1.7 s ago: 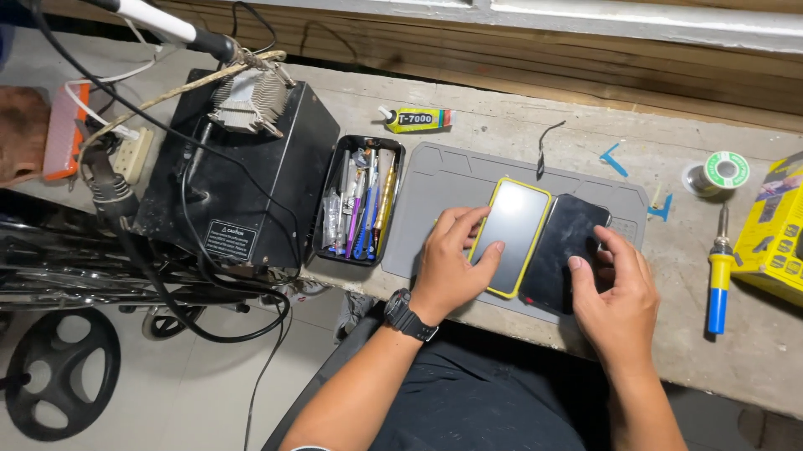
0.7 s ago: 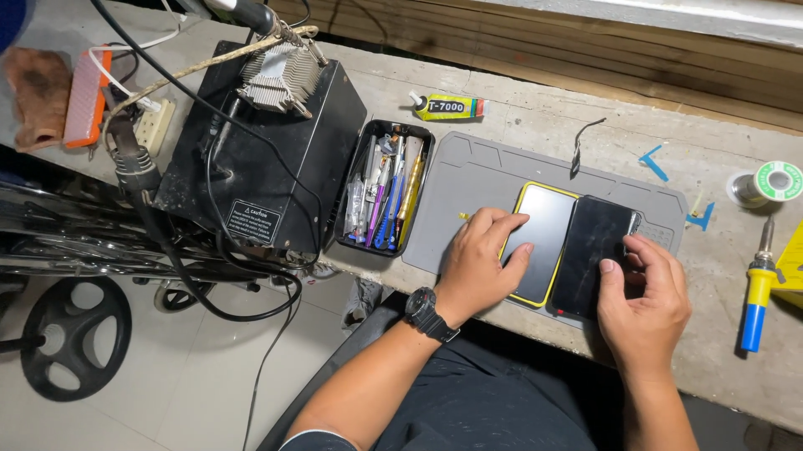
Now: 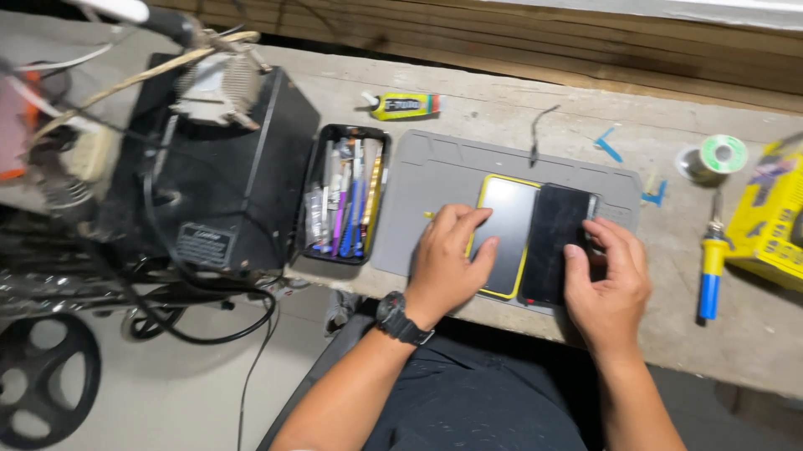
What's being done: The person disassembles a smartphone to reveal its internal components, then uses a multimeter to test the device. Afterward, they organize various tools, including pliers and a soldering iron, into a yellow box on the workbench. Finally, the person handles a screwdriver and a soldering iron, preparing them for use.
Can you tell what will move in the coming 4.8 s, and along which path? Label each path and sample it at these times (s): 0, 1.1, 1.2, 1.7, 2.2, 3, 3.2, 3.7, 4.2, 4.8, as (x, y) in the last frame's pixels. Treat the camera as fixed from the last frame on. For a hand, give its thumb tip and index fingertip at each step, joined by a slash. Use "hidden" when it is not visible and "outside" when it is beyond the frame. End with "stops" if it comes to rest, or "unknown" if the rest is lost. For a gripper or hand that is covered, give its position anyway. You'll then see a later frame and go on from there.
yellow and blue soldering iron: (713, 259) (713, 259) (713, 259) (713, 259) (713, 259) (713, 259) (713, 259) (723, 266) (546, 305) (538, 310)
metal soldering tip with sleeve and collar: (716, 214) (716, 214) (716, 214) (716, 214) (716, 214) (716, 214) (716, 214) (734, 215) (526, 246) (520, 256)
left hand: (493, 241)/(490, 212) (497, 241)/(494, 214) (496, 242)/(494, 214) (500, 243)/(498, 217) (501, 242)/(499, 217) (501, 243)/(502, 217) (502, 243)/(503, 217) (497, 244)/(500, 218) (541, 271)/(562, 267) (534, 284)/(556, 288)
right hand: (573, 245)/(587, 223) (573, 243)/(587, 222) (578, 243)/(589, 221) (663, 275)/(645, 250) (634, 270)/(613, 236) (662, 265)/(648, 232) (630, 266)/(620, 244) (729, 291)/(743, 275) (561, 325)/(534, 299) (552, 320)/(523, 330)

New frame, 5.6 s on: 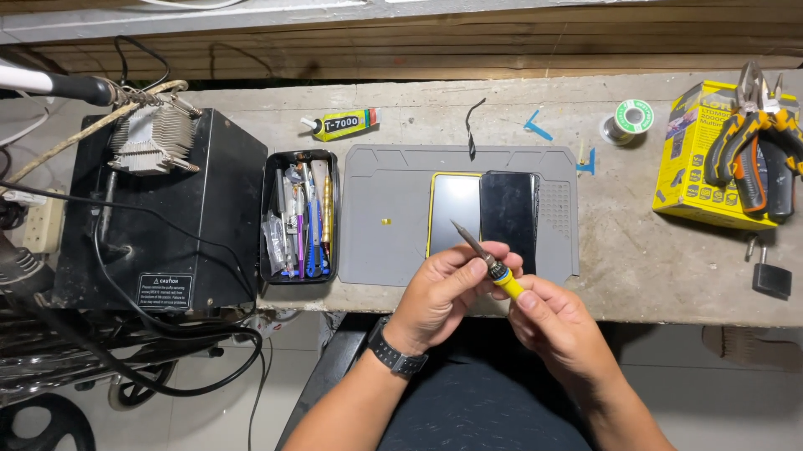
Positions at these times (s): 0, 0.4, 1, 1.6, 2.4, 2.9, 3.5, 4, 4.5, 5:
yellow and blue soldering iron: (508, 284) (504, 286) (497, 286) (492, 281) (488, 277) (458, 246) (446, 244) (464, 255) stops
metal soldering tip with sleeve and collar: (476, 248) (470, 250) (460, 252) (455, 250) (448, 242) (425, 230) (392, 225) (406, 237) stops
left hand: (485, 264)/(506, 251) (481, 263)/(496, 257) (473, 263)/(484, 259) (462, 259)/(480, 254) (458, 249)/(473, 239) (422, 230)/(440, 229) (398, 228)/(414, 219) (424, 246)/(430, 228) (422, 244)/(429, 229) (425, 248)/(439, 224)
right hand: (521, 294)/(496, 301) (515, 297)/(493, 296) (508, 300)/(488, 293) (503, 294)/(483, 289) (508, 285)/(496, 268) (477, 276)/(490, 247) (487, 272)/(488, 246) (521, 254)/(507, 303) (531, 248)/(502, 301) (529, 249)/(500, 302)

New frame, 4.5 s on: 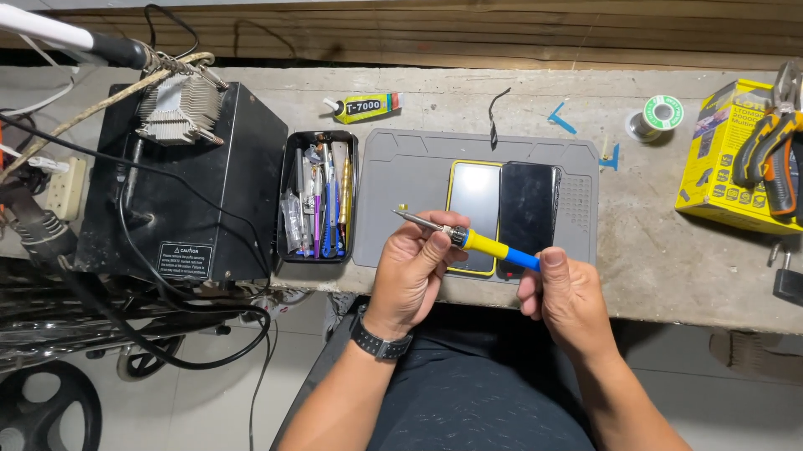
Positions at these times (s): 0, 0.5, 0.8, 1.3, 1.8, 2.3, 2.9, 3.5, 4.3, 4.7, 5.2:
yellow and blue soldering iron: (487, 246) (484, 246) (483, 246) (482, 250) (484, 262) (488, 262) (491, 250) stops
metal soldering tip with sleeve and collar: (430, 225) (428, 227) (426, 225) (428, 225) (444, 221) (448, 223) (438, 224) (433, 220) stops
left hand: (443, 231)/(450, 217) (446, 235)/(461, 212) (443, 234)/(455, 214) (451, 240)/(469, 218) (462, 246)/(481, 233) (476, 245)/(481, 232) (463, 236)/(466, 220) (454, 229)/(457, 214) stops
right hand: (553, 241)/(519, 293) (551, 242)/(517, 294) (546, 243)/(514, 293) (537, 242)/(519, 318) (499, 264)/(488, 301) (495, 275)/(484, 281) (505, 270)/(522, 239) (504, 265)/(513, 233) (516, 257)/(511, 234) (504, 269)/(520, 223) (510, 261)/(508, 239)

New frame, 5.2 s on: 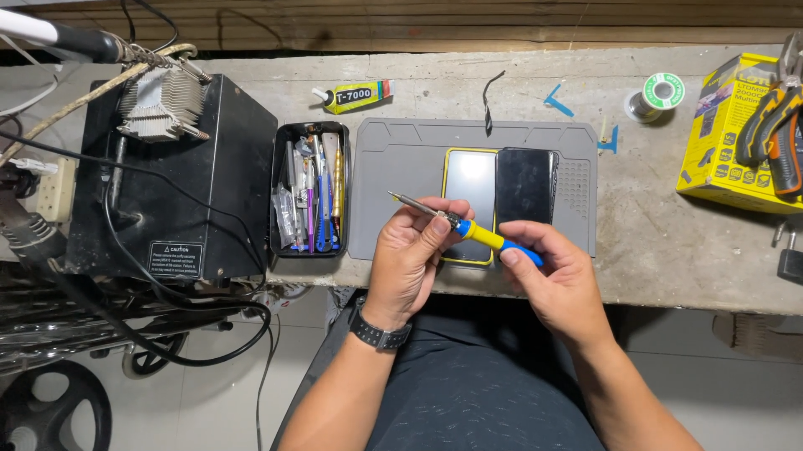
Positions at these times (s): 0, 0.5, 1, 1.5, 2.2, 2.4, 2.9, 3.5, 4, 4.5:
yellow and blue soldering iron: (486, 237) (496, 239) (504, 238) (515, 233) (513, 235) (513, 233) (501, 238) (472, 223) (479, 210) (433, 209)
metal soldering tip with sleeve and collar: (424, 209) (398, 202) (395, 199) (405, 210) (390, 196) (404, 211) stops
left hand: (445, 217)/(446, 201) (416, 202)/(416, 194) (401, 196)/(412, 191) (417, 220)/(406, 205) (410, 210)/(412, 191) (416, 215)/(408, 184) (462, 219)/(467, 212) (425, 204)/(435, 203) (445, 215)/(453, 192) (415, 200)/(438, 188)
right hand: (507, 252)/(505, 228) (516, 249)/(512, 232) (528, 249)/(523, 234) (538, 244)/(534, 227) (535, 246)/(528, 235) (538, 245)/(534, 227) (527, 248)/(522, 233) (527, 245)/(525, 228) (536, 241)/(522, 233) (507, 253)/(488, 248)

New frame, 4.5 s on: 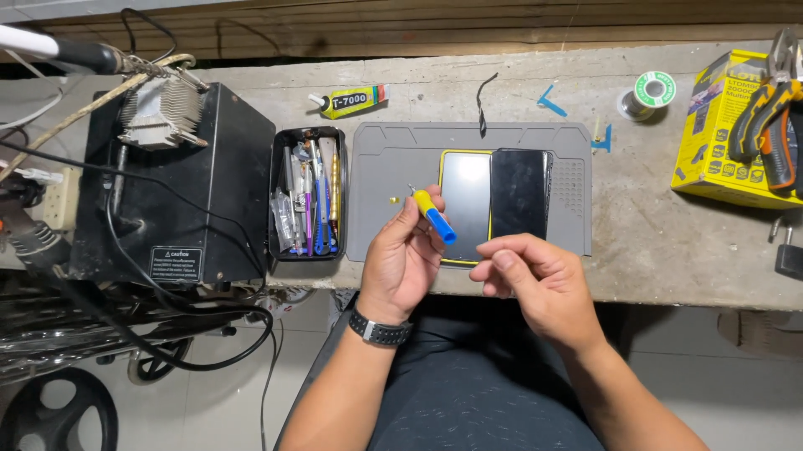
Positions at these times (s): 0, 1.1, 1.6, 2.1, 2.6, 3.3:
yellow and blue soldering iron: (429, 210) (466, 249) (469, 250) (470, 249) (469, 243) (438, 234)
left hand: (411, 202)/(433, 190) (441, 234)/(467, 212) (450, 236)/(473, 219) (461, 243)/(487, 248) (481, 249)/(504, 253) (446, 237)/(454, 222)
right hand: (501, 252)/(483, 247) (501, 261)/(468, 268) (499, 263)/(473, 278) (496, 269)/(477, 291) (494, 275)/(468, 280) (474, 242)/(473, 217)

